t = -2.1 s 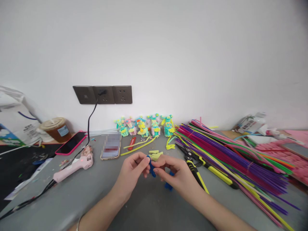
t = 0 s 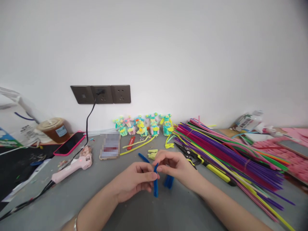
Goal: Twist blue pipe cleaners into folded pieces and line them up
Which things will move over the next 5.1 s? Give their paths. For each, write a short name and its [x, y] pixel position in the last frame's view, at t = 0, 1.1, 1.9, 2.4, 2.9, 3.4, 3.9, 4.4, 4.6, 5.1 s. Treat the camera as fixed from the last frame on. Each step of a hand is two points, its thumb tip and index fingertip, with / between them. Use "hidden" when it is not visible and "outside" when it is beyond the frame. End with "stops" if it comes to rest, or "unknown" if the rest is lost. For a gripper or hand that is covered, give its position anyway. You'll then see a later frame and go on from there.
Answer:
folded blue pipe cleaner piece: [155, 180] [157, 188] [155, 174] [146, 161] [141, 164] [149, 168] stops
folded blue pipe cleaner piece: [170, 182] [170, 182] [170, 182] [170, 182] [170, 182] [170, 182] [170, 183] [165, 185] stops
left hand: [160, 175]/[156, 178] [163, 182]/[156, 185] [154, 162]/[157, 171] [151, 161]/[151, 160] [141, 161]/[147, 159] [131, 161]/[145, 153] [142, 160]/[147, 156] [150, 176]/[153, 168] [149, 175]/[150, 174] [144, 169]/[148, 169]
right hand: [156, 167]/[154, 165] [156, 177]/[157, 176] [157, 161]/[159, 165] [157, 158]/[155, 152] [161, 150]/[159, 144] [163, 149]/[161, 148] [173, 179]/[168, 174] [170, 188]/[167, 180] [167, 165]/[169, 167] [201, 132]/[201, 131]

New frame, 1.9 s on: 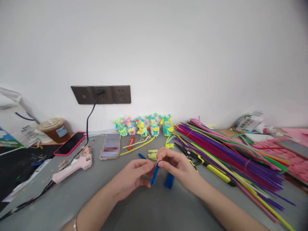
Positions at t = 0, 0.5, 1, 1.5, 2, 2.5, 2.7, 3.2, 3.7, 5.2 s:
folded blue pipe cleaner piece: [155, 174] [146, 162] [142, 164] [149, 169] stops
folded blue pipe cleaner piece: [171, 182] [171, 182] [171, 182] [171, 182] [170, 184] [165, 187] stops
bundle of multicolored pipe cleaners: [227, 156] [227, 156] [227, 156] [227, 156] [227, 156] [227, 156] [227, 156] [227, 156] [233, 161] [236, 157]
left hand: [155, 163]/[158, 171] [151, 161]/[152, 160] [141, 161]/[147, 160] [131, 161]/[145, 154] [142, 161]/[147, 157] [150, 177]/[153, 168] [149, 175]/[150, 174] [144, 170]/[149, 169] stops
right hand: [157, 161]/[159, 165] [157, 159]/[155, 153] [162, 150]/[159, 145] [164, 150]/[161, 148] [174, 179]/[168, 175] [170, 188]/[167, 180] [167, 165]/[170, 167] [201, 132]/[201, 131] [198, 141]/[195, 142] [194, 139]/[195, 135]

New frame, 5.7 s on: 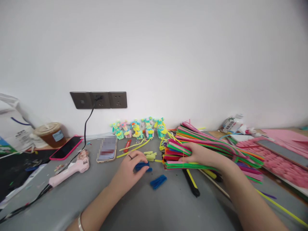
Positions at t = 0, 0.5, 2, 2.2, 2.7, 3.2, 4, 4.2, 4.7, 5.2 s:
bundle of multicolored pipe cleaners: [209, 160] [203, 167] [209, 161] [209, 157] [206, 162] [202, 168] [204, 167] [204, 167] [203, 167] [209, 156]
long blue pipe cleaner: hidden hidden [138, 134] [115, 83] [148, 155] stops
left hand: [146, 167]/[147, 166] [163, 166]/[164, 168] [105, 137]/[101, 141] [100, 135]/[95, 140] [129, 156]/[126, 157] [158, 175]/[158, 174] [159, 174]/[161, 175] [158, 172]/[160, 176] [153, 165]/[151, 172] [101, 139]/[98, 141]
right hand: [178, 160]/[174, 149] [171, 169]/[164, 157] [177, 155]/[174, 145] [179, 150]/[174, 139] [176, 157]/[173, 147] [172, 168]/[167, 162] [173, 168]/[166, 160] [173, 168]/[166, 160] [176, 164]/[166, 157] [179, 147]/[176, 139]

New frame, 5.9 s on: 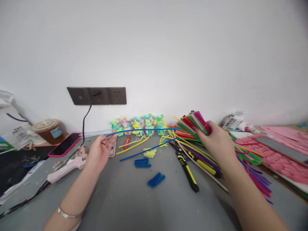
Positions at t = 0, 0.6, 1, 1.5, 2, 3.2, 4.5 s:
bundle of multicolored pipe cleaners: [225, 146] [214, 152] [210, 157] [213, 161] hidden [211, 171] [210, 172]
long blue pipe cleaner: [142, 130] [149, 147] stops
left hand: [107, 138]/[106, 137] [124, 145]/[122, 149] [135, 155]/[136, 152] [137, 155]/[140, 153] [145, 157]/[147, 156] [180, 169]/[185, 170] [183, 168]/[182, 167]
right hand: [195, 129]/[201, 131] [182, 139]/[180, 130] [177, 152]/[173, 140] [185, 146]/[180, 150] unknown

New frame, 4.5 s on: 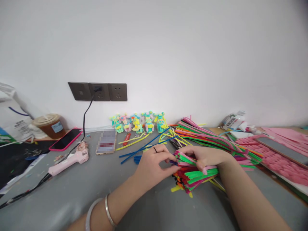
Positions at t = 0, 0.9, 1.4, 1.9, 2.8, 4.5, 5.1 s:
long blue pipe cleaner: hidden hidden hidden hidden hidden [146, 149] [134, 153]
left hand: [180, 165]/[179, 164] [179, 163]/[181, 165] [176, 159]/[178, 160] [185, 168]/[182, 166] [172, 160]/[171, 161] [121, 143]/[117, 145] [170, 162]/[171, 163]
right hand: [197, 173]/[177, 162] [210, 173]/[183, 163] [200, 176]/[177, 160] [197, 181]/[175, 164] [191, 171]/[172, 159] unknown

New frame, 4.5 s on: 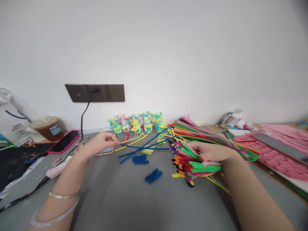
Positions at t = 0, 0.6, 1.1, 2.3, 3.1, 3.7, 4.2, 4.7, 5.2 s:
bundle of multicolored pipe cleaners: hidden [208, 166] [207, 167] [207, 167] [215, 149] [212, 148] stops
long blue pipe cleaner: hidden hidden hidden hidden [110, 92] [162, 143] [172, 130] [173, 132] [170, 137]
left hand: [121, 144]/[116, 146] [170, 161]/[172, 162] [171, 160]/[175, 160] [171, 160]/[175, 162] [68, 106]/[58, 109] [133, 137]/[128, 143] [138, 143]/[132, 149] [139, 156]/[142, 155] [145, 176]/[152, 174]

